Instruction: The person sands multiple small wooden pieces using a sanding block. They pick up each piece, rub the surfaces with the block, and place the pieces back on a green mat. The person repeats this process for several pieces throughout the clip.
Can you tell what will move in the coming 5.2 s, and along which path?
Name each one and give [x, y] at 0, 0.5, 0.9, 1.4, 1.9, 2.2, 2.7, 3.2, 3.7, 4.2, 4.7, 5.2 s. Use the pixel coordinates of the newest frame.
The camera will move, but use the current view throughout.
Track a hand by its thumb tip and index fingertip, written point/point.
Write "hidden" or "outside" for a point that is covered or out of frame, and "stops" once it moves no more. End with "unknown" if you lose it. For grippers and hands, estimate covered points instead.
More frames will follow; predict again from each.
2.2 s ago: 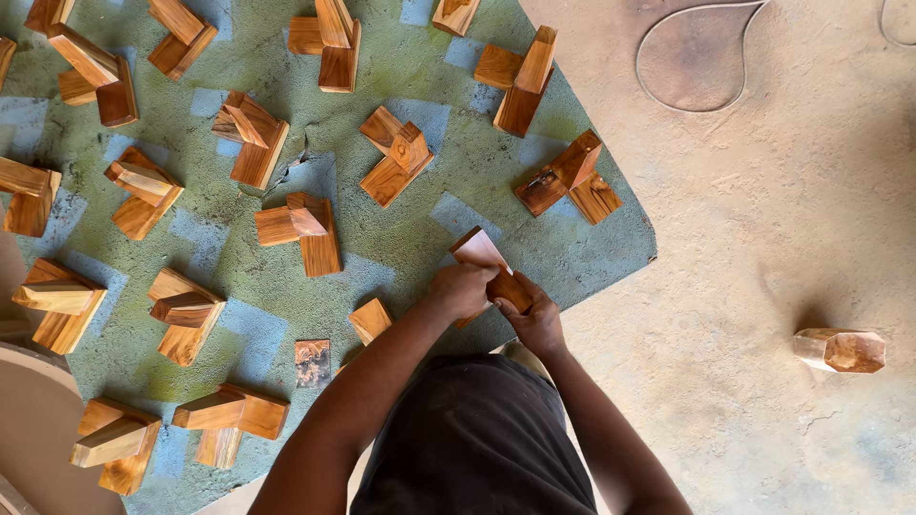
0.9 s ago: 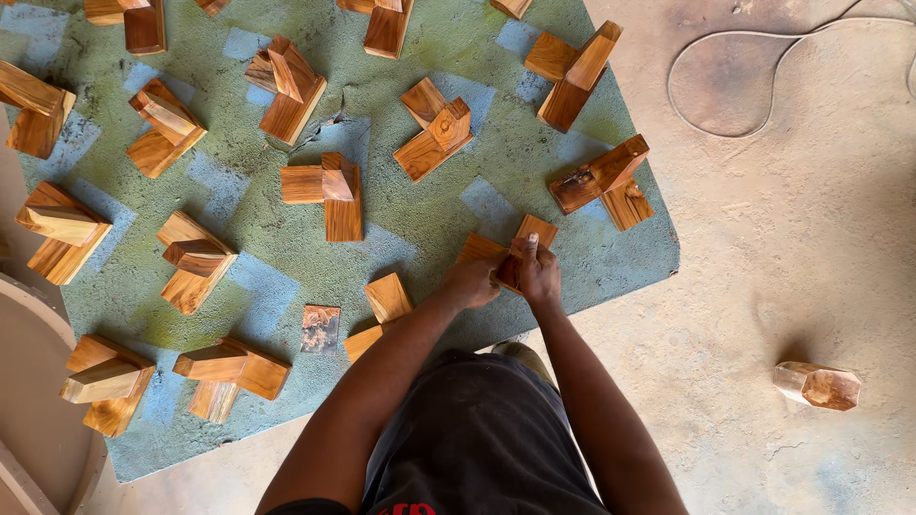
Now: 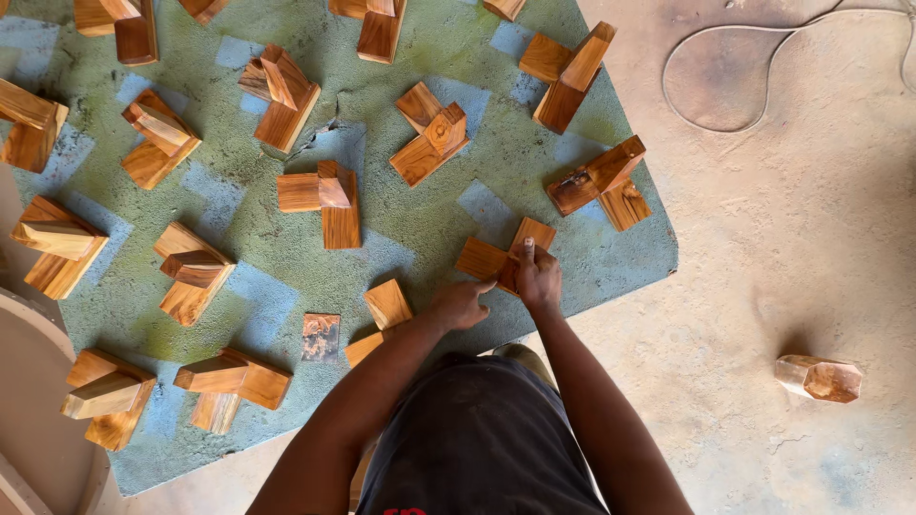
left hand: [490, 313]/[497, 275] [501, 284]/[502, 271] [485, 309]/[487, 278] [506, 290]/[503, 253] [508, 300]/[495, 259] [491, 317]/[499, 273] [509, 300]/[495, 260] [522, 332]/[508, 289] [507, 294]/[495, 263] [486, 302]/[493, 270] [515, 317]/[493, 275] [525, 331]/[530, 303]
right hand: [529, 238]/[517, 249] [527, 237]/[517, 249] [513, 266]/[505, 280] [590, 226]/[541, 249] [580, 213]/[535, 242] [579, 213]/[535, 243] [575, 217]/[534, 250] [575, 219]/[533, 251] [576, 216]/[535, 247] [577, 216]/[533, 247] [576, 221]/[533, 251] [586, 212]/[543, 242]

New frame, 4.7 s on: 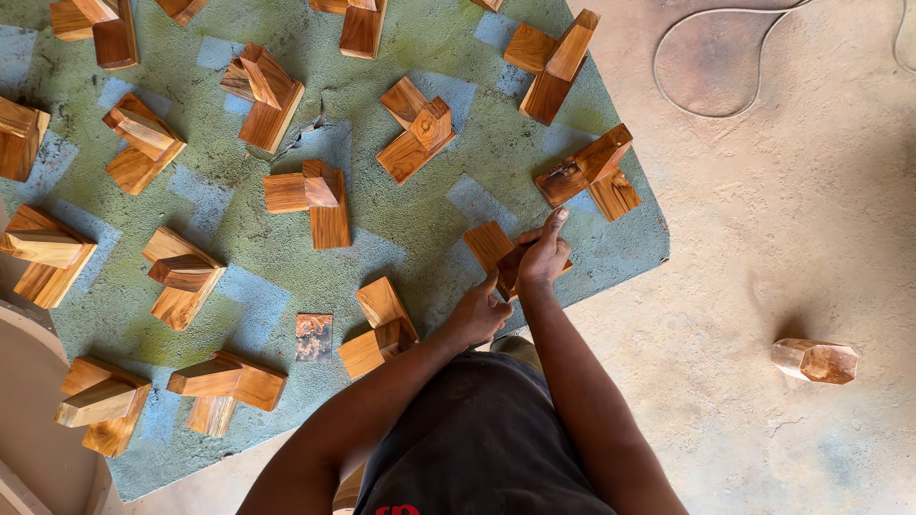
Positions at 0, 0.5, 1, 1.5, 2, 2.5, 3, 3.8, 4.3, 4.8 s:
dark brown wooden corner leg: [510, 256] [513, 254] [523, 254] [530, 259] [501, 260] [494, 264] [492, 262] stops
left hand: [509, 310]/[487, 270] [520, 324]/[524, 297] [485, 288]/[483, 262] [465, 275]/[457, 251] [472, 274]/[467, 242] [466, 264]/[467, 236] [471, 287]/[474, 261] [469, 297]/[473, 261] [480, 298]/[464, 251] [484, 285]/[468, 240]
right hand: [567, 212]/[525, 244] [576, 203]/[534, 235] [531, 181]/[522, 206] [525, 195]/[512, 220] [538, 182]/[521, 211] [522, 193]/[513, 225] [528, 196]/[518, 230] [520, 196]/[508, 229] stops

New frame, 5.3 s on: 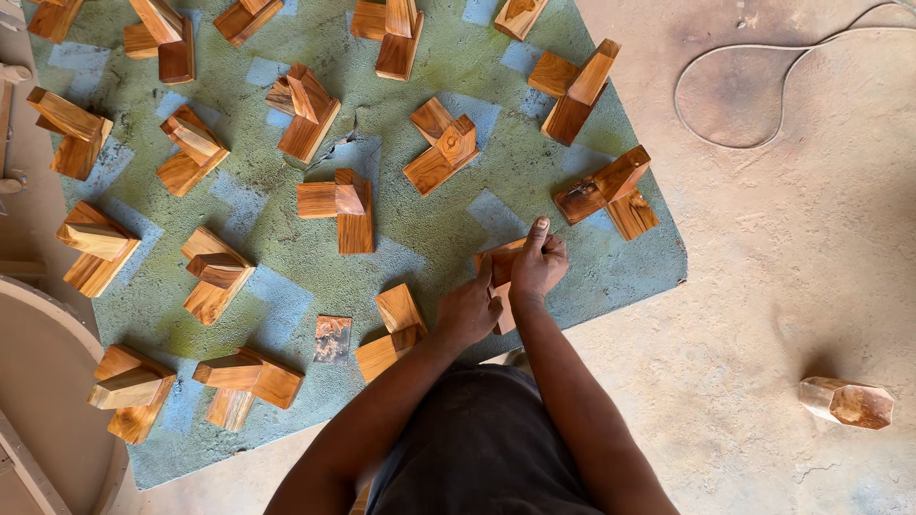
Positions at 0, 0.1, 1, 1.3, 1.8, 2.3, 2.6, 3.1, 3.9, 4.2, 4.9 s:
dark brown wooden corner leg: [501, 275] [497, 276] [504, 271] [517, 274] [526, 275] [524, 272] [525, 273] [539, 278] [540, 281] [546, 287] [546, 287]
left hand: [499, 300]/[482, 252] [493, 309]/[478, 263] [509, 332]/[502, 301] [493, 307]/[493, 281] [505, 308]/[510, 277] [511, 322]/[508, 280] [514, 301]/[511, 262] [503, 288]/[511, 255] [489, 304]/[499, 284] [497, 293]/[514, 269] [419, 281]/[426, 256]
right hand: [541, 218]/[530, 247] [536, 220]/[531, 250] [549, 215]/[538, 254] [580, 221]/[555, 245] [602, 231]/[571, 252] [594, 231]/[564, 254] [597, 232]/[567, 254] [615, 240]/[585, 255] [611, 243]/[584, 263] [615, 246]/[592, 267] [594, 261]/[576, 283]

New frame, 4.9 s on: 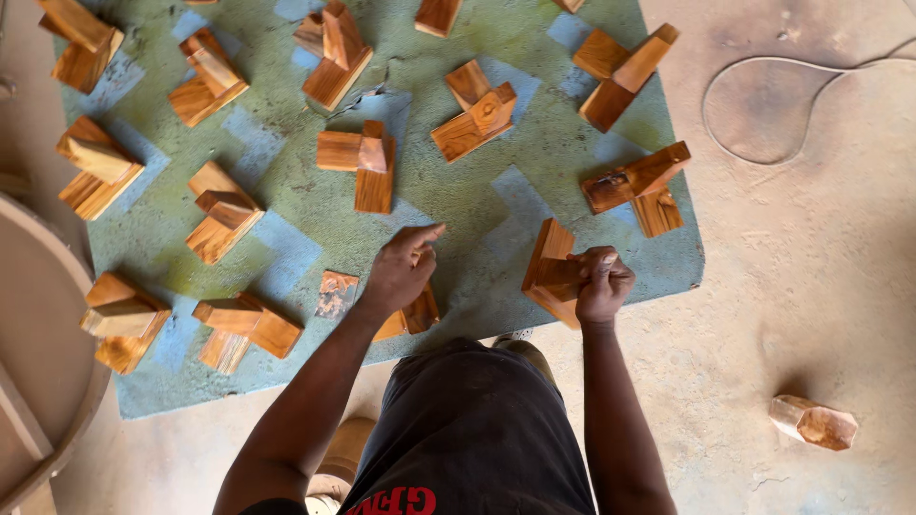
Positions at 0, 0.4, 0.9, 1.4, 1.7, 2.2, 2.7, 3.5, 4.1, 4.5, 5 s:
dark brown wooden corner leg: [558, 275] [527, 247] [520, 252] stops
honey brown wooden corner leg: [412, 313] [412, 313] [403, 299] [444, 286] [424, 284] [420, 276] [420, 276] [422, 274] [418, 274] [409, 272] [410, 275]
left hand: [430, 251]/[440, 227] [381, 280]/[379, 254] [360, 297]/[349, 269] [382, 310]/[381, 277] [380, 303]/[378, 286] [435, 322]/[444, 297] [431, 319]/[441, 294] [435, 322]/[450, 302] [424, 315]/[445, 304] [397, 311]/[414, 299] [385, 298]/[397, 281]
right hand: [610, 255]/[587, 274] [500, 266]/[513, 263] [435, 344]/[431, 301] [486, 250]/[514, 256] [462, 244]/[475, 259] [465, 229]/[475, 253] [465, 228]/[472, 250] [464, 226]/[475, 253] [454, 228]/[462, 257] [410, 223]/[427, 237] [424, 209]/[429, 234]

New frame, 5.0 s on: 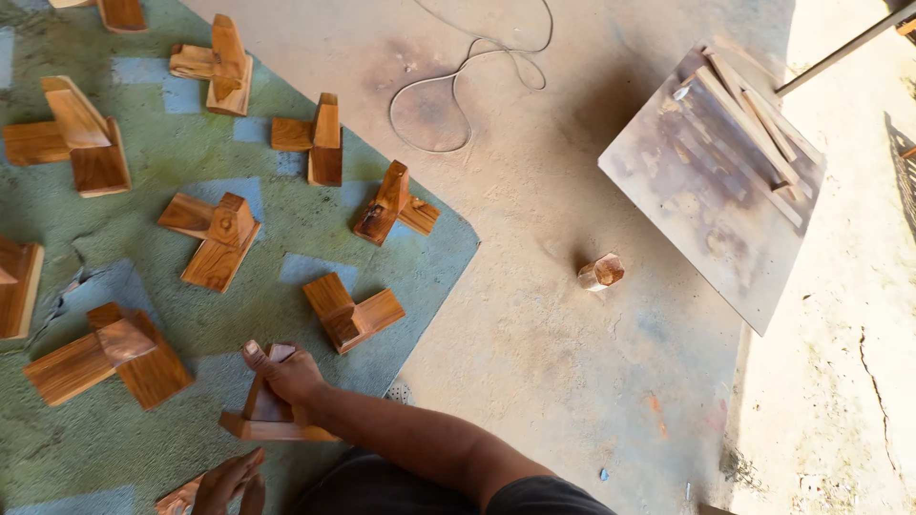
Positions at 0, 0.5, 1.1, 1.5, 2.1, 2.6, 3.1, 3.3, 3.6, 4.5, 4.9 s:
honey brown wooden corner leg: [272, 406] [324, 382] [325, 374] [324, 380] [298, 380] [305, 377] [303, 382] [301, 385] [292, 397] [271, 399] [305, 382]
left hand: [262, 459]/[262, 432] [295, 436]/[292, 411] [314, 426]/[312, 393] [321, 429]/[319, 399] [283, 442]/[267, 421] [303, 416]/[280, 388] [304, 434]/[292, 395] [287, 439]/[288, 406] [287, 434]/[272, 403] unknown
right hand: [236, 342]/[261, 362] [308, 319]/[311, 329] [311, 320]/[316, 329] [306, 328]/[311, 330] [295, 384]/[285, 364] [308, 373]/[295, 356] [306, 383]/[294, 365] [306, 386]/[292, 370] [284, 410]/[274, 387] [246, 427]/[244, 409] [220, 409]/[204, 399]

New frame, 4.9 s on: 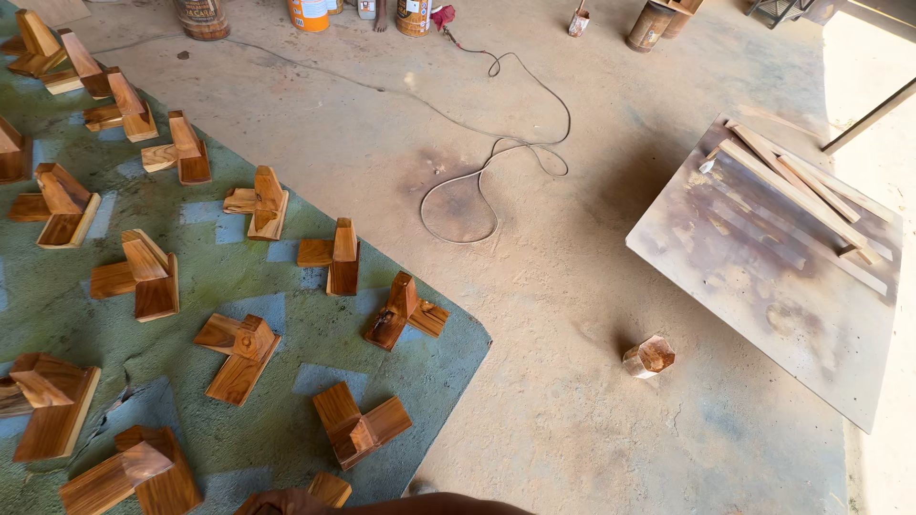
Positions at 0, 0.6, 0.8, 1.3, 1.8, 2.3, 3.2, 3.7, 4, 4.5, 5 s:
honey brown wooden corner leg: [309, 496] outside [297, 507] [304, 498] [305, 498] [306, 497] outside stops
right hand: outside outside outside/[274, 496] [305, 502]/[295, 485] [307, 503]/[297, 485] [308, 506]/[297, 488] [279, 481]/[288, 466] [278, 481]/[288, 470] [277, 477]/[289, 465] stops

